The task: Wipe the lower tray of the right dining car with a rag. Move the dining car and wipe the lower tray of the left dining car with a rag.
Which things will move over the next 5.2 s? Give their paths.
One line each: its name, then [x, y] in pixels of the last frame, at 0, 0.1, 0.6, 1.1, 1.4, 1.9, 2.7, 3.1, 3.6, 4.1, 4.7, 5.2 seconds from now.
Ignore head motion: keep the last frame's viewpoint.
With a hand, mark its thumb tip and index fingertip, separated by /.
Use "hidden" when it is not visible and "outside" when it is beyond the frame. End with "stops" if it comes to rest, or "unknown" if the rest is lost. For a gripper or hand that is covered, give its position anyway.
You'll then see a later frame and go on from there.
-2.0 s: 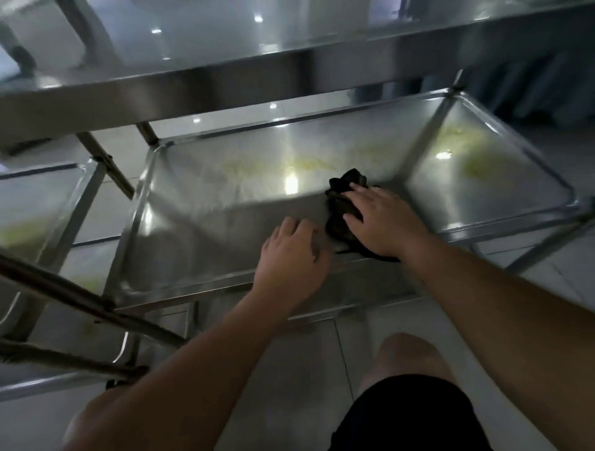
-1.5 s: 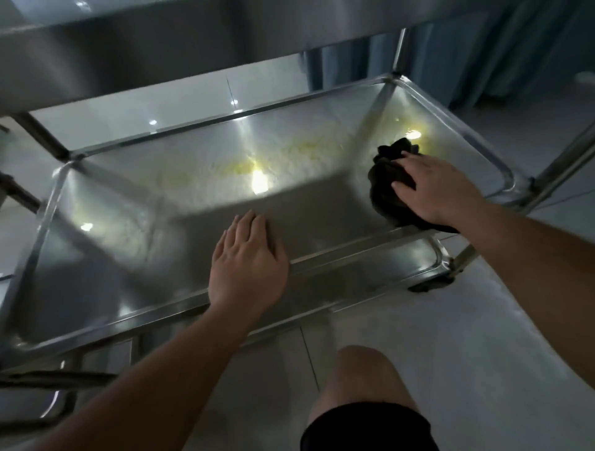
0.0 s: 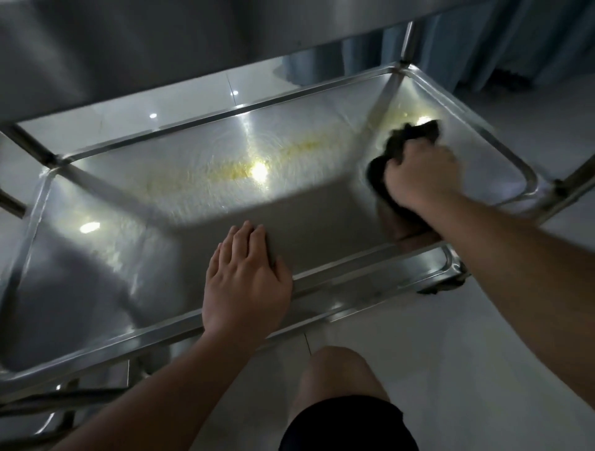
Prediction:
black rag: [395, 163] [378, 178] [459, 181] [387, 215] [446, 196] [334, 235] [337, 228] [168, 280] [89, 329] outside hidden hidden
left hand: [277, 253]/[259, 226] [278, 253]/[259, 225] [280, 255]/[262, 228] [278, 255]/[260, 225] [281, 259]/[263, 231] [134, 293]/[142, 273] [66, 334]/[62, 304] [63, 333]/[59, 302] [59, 333]/[60, 302] outside unknown
right hand: [395, 159]/[410, 153] [380, 174]/[381, 155] [442, 174]/[484, 177] [384, 222]/[384, 198] [431, 192]/[453, 194] [322, 237]/[330, 210] [321, 226]/[339, 208] [153, 301]/[178, 261] [98, 370]/[103, 327] outside unknown

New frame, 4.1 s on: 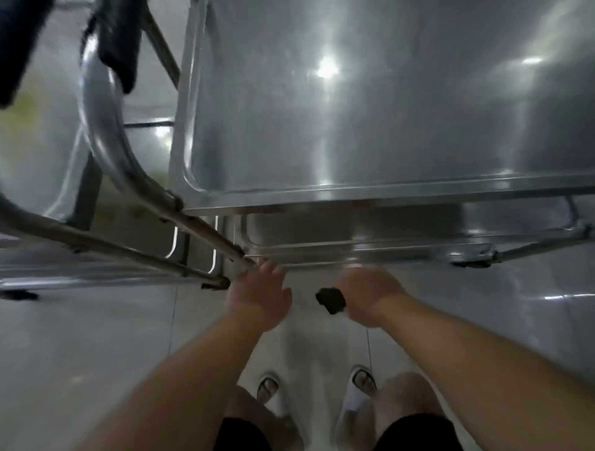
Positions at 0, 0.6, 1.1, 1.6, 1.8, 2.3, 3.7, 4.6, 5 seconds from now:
black rag: [331, 299] [500, 389] hidden hidden hidden hidden outside outside outside
left hand: [287, 286]/[283, 267] [318, 410]/[306, 353] unknown
right hand: [352, 301]/[343, 299] [568, 426]/[540, 411] unknown

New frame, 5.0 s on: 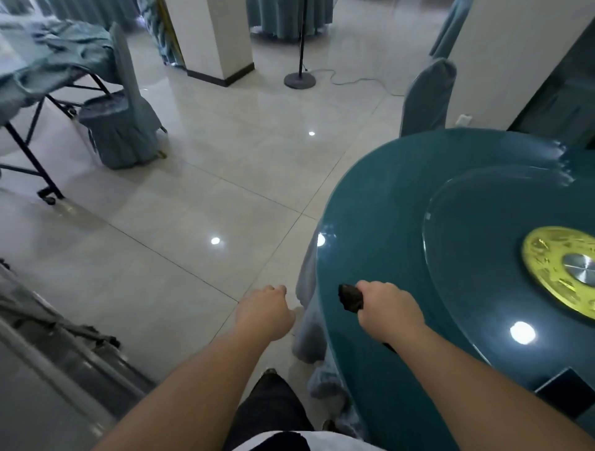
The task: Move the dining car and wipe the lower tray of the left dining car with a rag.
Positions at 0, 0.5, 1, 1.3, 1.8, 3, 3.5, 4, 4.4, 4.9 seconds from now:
black rag: [351, 298] [229, 224] [110, 227] [79, 236] [120, 299] [172, 425] outside outside outside outside
left hand: [292, 306]/[282, 289] [194, 241]/[194, 236] [86, 258]/[80, 261] [69, 280]/[58, 293] [168, 339]/[167, 357] [217, 439]/outside outside outside stops
right hand: [366, 304]/[361, 300] [241, 224]/[236, 223] [121, 221]/[116, 225] [86, 228]/[84, 232] [120, 290]/[120, 294] [173, 420]/[168, 429] outside outside outside outside

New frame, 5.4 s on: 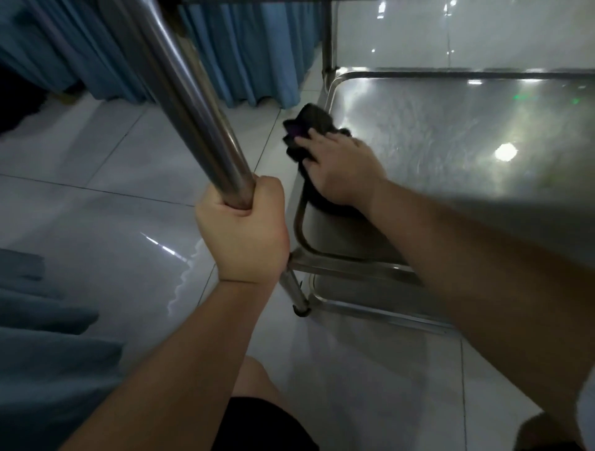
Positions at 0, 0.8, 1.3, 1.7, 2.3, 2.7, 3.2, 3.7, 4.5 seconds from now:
black rag: [311, 144] [474, 220] [411, 220] outside outside outside outside outside outside
left hand: [264, 186]/[254, 206] [260, 176]/[262, 191] [355, 311]/[335, 313] [517, 246]/[492, 224] [549, 255]/[515, 228] [552, 257]/[517, 226] [560, 258]/[519, 223] [568, 260]/[519, 221] [565, 263]/[517, 221]
right hand: [306, 160]/[298, 139] [467, 237]/[457, 205] [405, 242]/[395, 208] outside outside/[568, 221] outside outside outside outside

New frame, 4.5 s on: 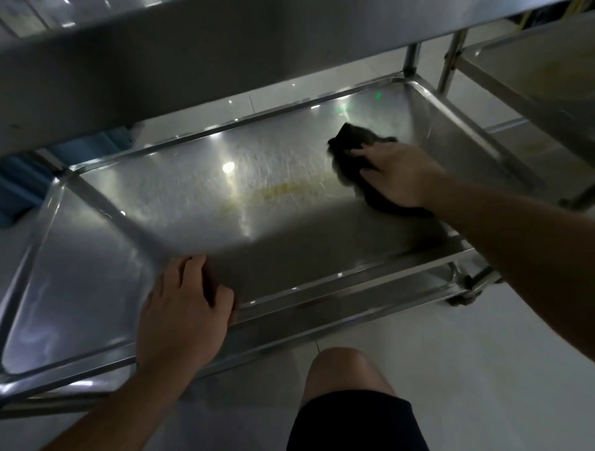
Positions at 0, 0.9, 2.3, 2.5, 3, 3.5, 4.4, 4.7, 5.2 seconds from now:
black rag: [361, 163] [267, 216] [325, 185] [208, 212] [315, 211] [262, 250] [160, 449] [205, 377] [159, 352]
left hand: [222, 286]/[202, 260] [225, 287]/[203, 258] [109, 303]/[108, 290] [102, 308]/[102, 301] [103, 316]/[100, 302] [109, 319]/[100, 299] [89, 344]/[97, 328] [120, 429]/[127, 425] [116, 433]/[121, 434]
right hand: [364, 170]/[354, 153] [279, 232]/[268, 215] [306, 198]/[323, 177] [193, 233]/[202, 211] [305, 216]/[314, 196] [236, 269]/[270, 231] outside/[158, 442] [210, 380]/[203, 379] [145, 347]/[158, 343]

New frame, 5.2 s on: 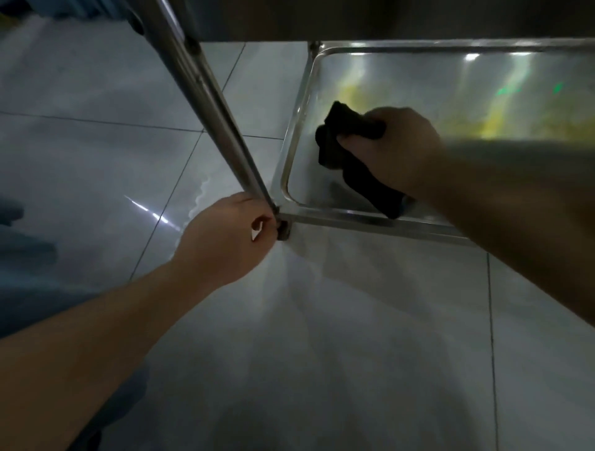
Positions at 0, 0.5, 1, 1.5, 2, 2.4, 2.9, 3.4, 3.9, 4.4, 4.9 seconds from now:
black rag: [351, 151] [290, 181] [466, 151] [314, 131] [299, 115] [291, 181] [381, 186] [443, 184] outside outside outside
left hand: [274, 221]/[272, 229] [273, 170]/[270, 166] [269, 174]/[259, 180] [267, 178]/[266, 183] [268, 177]/[260, 180] [269, 177]/[265, 183] [282, 207]/[273, 198] [396, 247]/[397, 244] [463, 218]/[454, 201] [543, 207]/[519, 174] [532, 210]/[508, 176]
right hand: [341, 132]/[352, 138] [274, 185]/[267, 169] [439, 150]/[479, 144] [316, 153]/[315, 130] [285, 132]/[288, 111] [282, 202]/[270, 181] [388, 209]/[375, 183] [444, 206]/[431, 177] outside outside/[590, 197] outside

